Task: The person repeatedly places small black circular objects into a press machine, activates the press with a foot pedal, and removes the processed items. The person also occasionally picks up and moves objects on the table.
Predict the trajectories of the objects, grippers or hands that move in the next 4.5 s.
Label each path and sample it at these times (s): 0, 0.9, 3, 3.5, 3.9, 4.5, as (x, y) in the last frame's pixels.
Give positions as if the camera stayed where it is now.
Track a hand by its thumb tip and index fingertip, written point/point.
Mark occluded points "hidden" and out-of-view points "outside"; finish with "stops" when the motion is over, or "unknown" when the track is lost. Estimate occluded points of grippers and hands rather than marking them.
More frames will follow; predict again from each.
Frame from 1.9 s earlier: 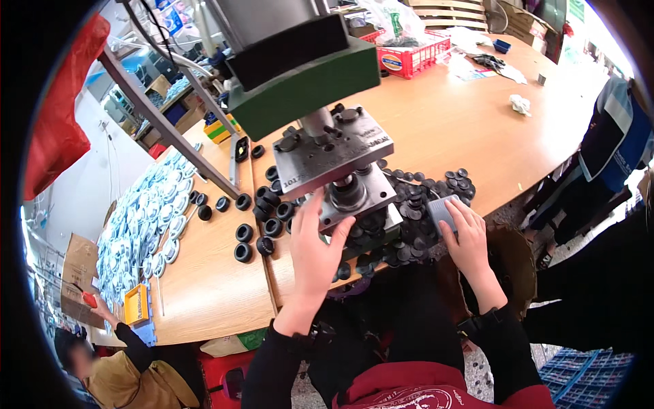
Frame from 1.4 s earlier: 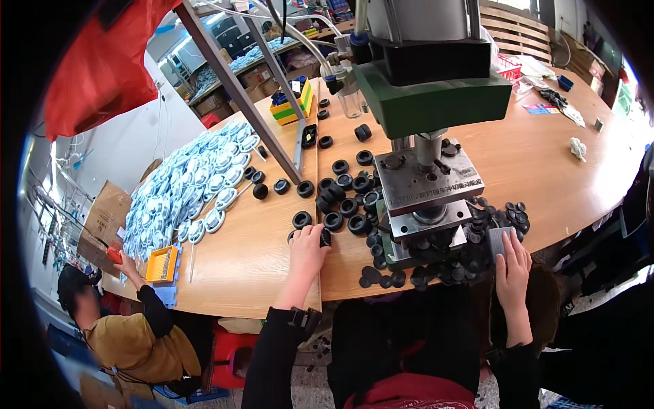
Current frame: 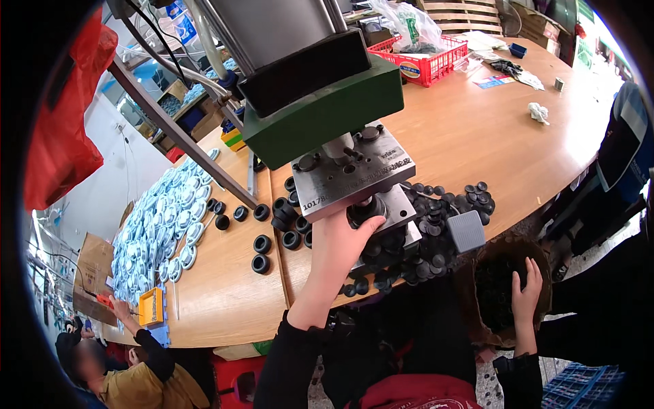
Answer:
black rubber wheel: (365, 212) (377, 204) hidden hidden hidden hidden
black rubber wheel: (291, 240) (291, 240) (291, 240) (291, 240) (401, 227) hidden
black rubber wheel: (310, 238) (310, 238) hidden (295, 246) (334, 246) (368, 206)
left hand: (379, 218)/(359, 196) (309, 242)/(298, 228) (304, 250)/(302, 233) (298, 254)/(292, 234) (346, 259)/(329, 225) (381, 212)/(359, 194)
right hand: (517, 274)/(529, 258) (459, 238)/(467, 218) (466, 239)/(471, 220) (373, 218)/(391, 189) (397, 241)/(418, 210) (500, 254)/(515, 233)

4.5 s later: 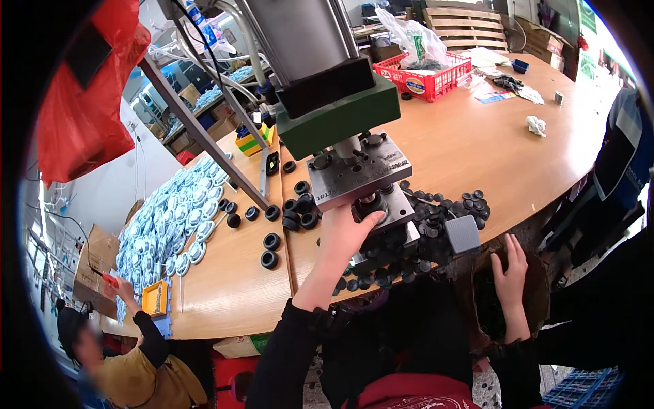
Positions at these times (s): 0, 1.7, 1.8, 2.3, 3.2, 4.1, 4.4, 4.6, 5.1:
black rubber wheel: (369, 208) (505, 281) hidden hidden hidden hidden hidden hidden hidden
black rubber wheel: (269, 260) (365, 214) (368, 211) (375, 207) (372, 212) hidden hidden hidden hidden
black rubber wheel: (309, 220) (309, 220) (309, 220) (309, 220) (301, 264) (364, 209) (369, 211) stops
left hand: (380, 213)/(361, 197) (375, 221)/(357, 199) (377, 215)/(360, 197) (355, 233)/(340, 217) (309, 278)/(296, 249) (377, 216)/(358, 202) (343, 230)/(329, 218) (292, 234)/(281, 219) (303, 224)/(291, 214)
right hand: (492, 257)/(507, 237) (494, 288)/(514, 269) (503, 289)/(521, 269) (453, 240)/(462, 223) (359, 224)/(381, 195) (487, 265)/(504, 240) (447, 240)/(456, 223) (453, 237)/(457, 222) (386, 230)/(401, 202)

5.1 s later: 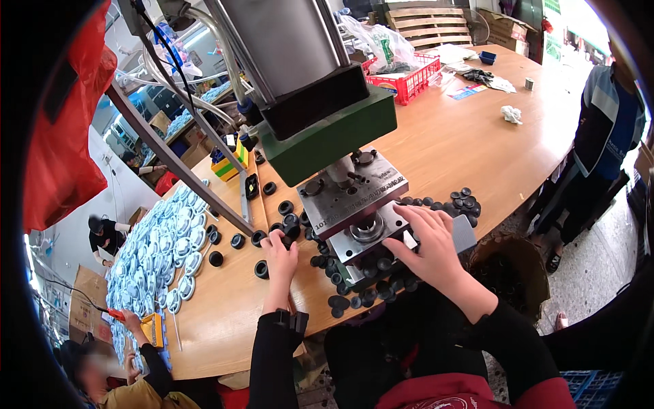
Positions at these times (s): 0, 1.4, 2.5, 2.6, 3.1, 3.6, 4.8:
black rubber wheel: (285, 240) (348, 242) (366, 224) (366, 224) (366, 224) hidden hidden
black rubber wheel: hidden (288, 249) (288, 249) (288, 250) (291, 261) (342, 261) (360, 225)
left hand: (296, 243)/(281, 234) (365, 257)/(336, 230) (305, 262)/(292, 252) (297, 263)/(287, 252) (304, 267)/(281, 248) (355, 268)/(335, 238) (376, 236)/(353, 217)
right hand: (388, 241)/(400, 210) (488, 278)/(493, 262) (446, 243)/(450, 224) (450, 241)/(452, 223) (386, 242)/(393, 209) (370, 210)/(379, 184) (496, 270)/(507, 247)

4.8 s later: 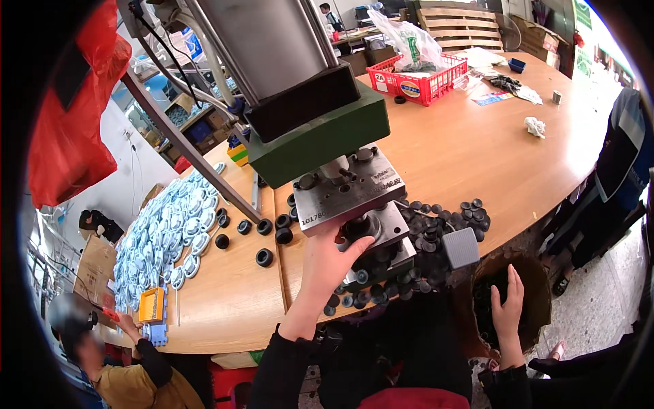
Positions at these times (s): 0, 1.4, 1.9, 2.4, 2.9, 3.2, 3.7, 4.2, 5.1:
black rubber wheel: (357, 227) (366, 226) (395, 248) hidden hidden hidden hidden hidden hidden
black rubber wheel: (284, 235) (293, 231) (334, 247) (362, 224) (363, 228) (363, 228) (373, 222) hidden hidden
black rubber wheel: (265, 258) (265, 258) (265, 258) (265, 258) (269, 256) (272, 255) (326, 258) (361, 222) (378, 235)
left hand: (371, 240)/(352, 218) (292, 231)/(289, 216) (344, 262)/(323, 229) (374, 230)/(354, 211) (282, 252)/(269, 239) (280, 260)/(267, 242) (333, 278)/(317, 245) (374, 229)/(356, 212) (281, 233)/(270, 229)
right hand: (497, 288)/(511, 266) (407, 255)/(422, 222) (385, 261)/(401, 231) (505, 285)/(515, 267) (453, 251)/(459, 234) (424, 247)/(430, 222) (365, 229)/(384, 205) (502, 298)/(524, 275) (453, 265)/(454, 240)

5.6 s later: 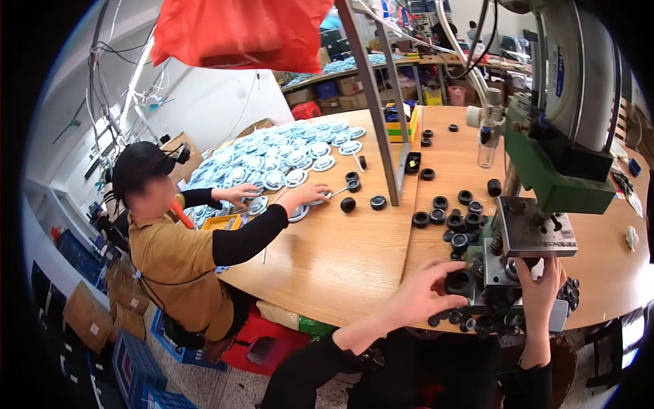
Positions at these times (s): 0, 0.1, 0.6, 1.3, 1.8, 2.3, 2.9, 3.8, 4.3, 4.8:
black rubber wheel: (523, 266) (525, 269) (556, 368) hidden hidden hidden hidden hidden hidden hidden
black rubber wheel: (460, 283) (476, 285) (521, 263) (529, 266) (529, 266) (533, 263) hidden hidden hidden hidden
black rubber wheel: (420, 219) (420, 219) (420, 219) (420, 219) (417, 220) (466, 278) (503, 258) (504, 277) (513, 269) (534, 319)
black rubber wheel: (378, 202) (378, 202) (378, 202) (378, 202) (378, 202) (378, 202) (378, 202) (371, 203) (390, 212) (430, 249)
left hand: (462, 303)/(463, 264) (478, 306)/(478, 266) (509, 279)/(505, 248) (501, 263)/(492, 246) (424, 229)/(416, 224) (472, 297)/(472, 264) (518, 267)/(507, 247) (389, 215)/(378, 199) (390, 221)/(383, 212) (432, 261)/(429, 231)
right hand: (518, 262)/(536, 249) (517, 269)/(534, 252) (548, 372)/(576, 359) (545, 315)/(557, 300) (552, 317)/(561, 297) (511, 268)/(532, 253) (561, 374)/(578, 365) (552, 334)/(560, 317) (509, 261)/(530, 253) (530, 323)/(554, 308)

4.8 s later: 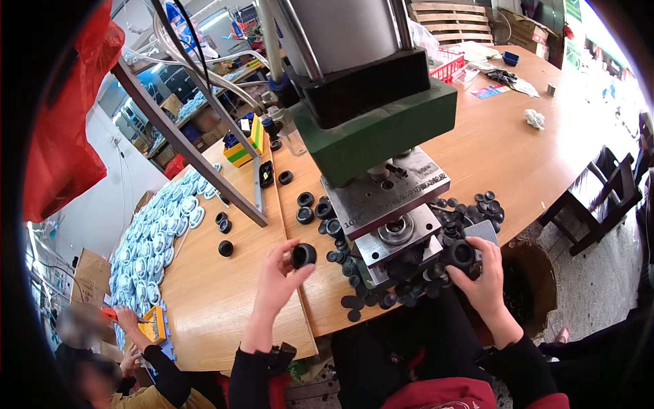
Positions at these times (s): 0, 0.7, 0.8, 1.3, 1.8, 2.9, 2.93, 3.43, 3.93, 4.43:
black rubber wheel: (304, 256) (382, 222) (385, 223) (405, 227) (405, 227) hidden hidden hidden hidden hidden
black rubber wheel: (226, 248) (226, 248) (226, 248) (226, 248) (254, 254) (392, 227) (391, 225) (395, 224) (394, 227) (390, 231)
left hand: (311, 266)/(294, 238) (401, 230)/(378, 215) (400, 230)/(376, 214) (258, 249)/(239, 236) (248, 257)/(248, 245) (403, 230)/(383, 209) (403, 226)/(383, 207) (408, 229)/(386, 209) (412, 236)/(383, 210) (386, 257)/(357, 229)
right hand: (453, 268)/(471, 241) (504, 257)/(514, 234) (488, 250)/(494, 225) (490, 247)/(488, 229) (432, 242)/(439, 210) (523, 269)/(536, 251) (522, 265)/(533, 247) (474, 247)/(477, 225) (478, 242)/(481, 220) (471, 242)/(477, 224)

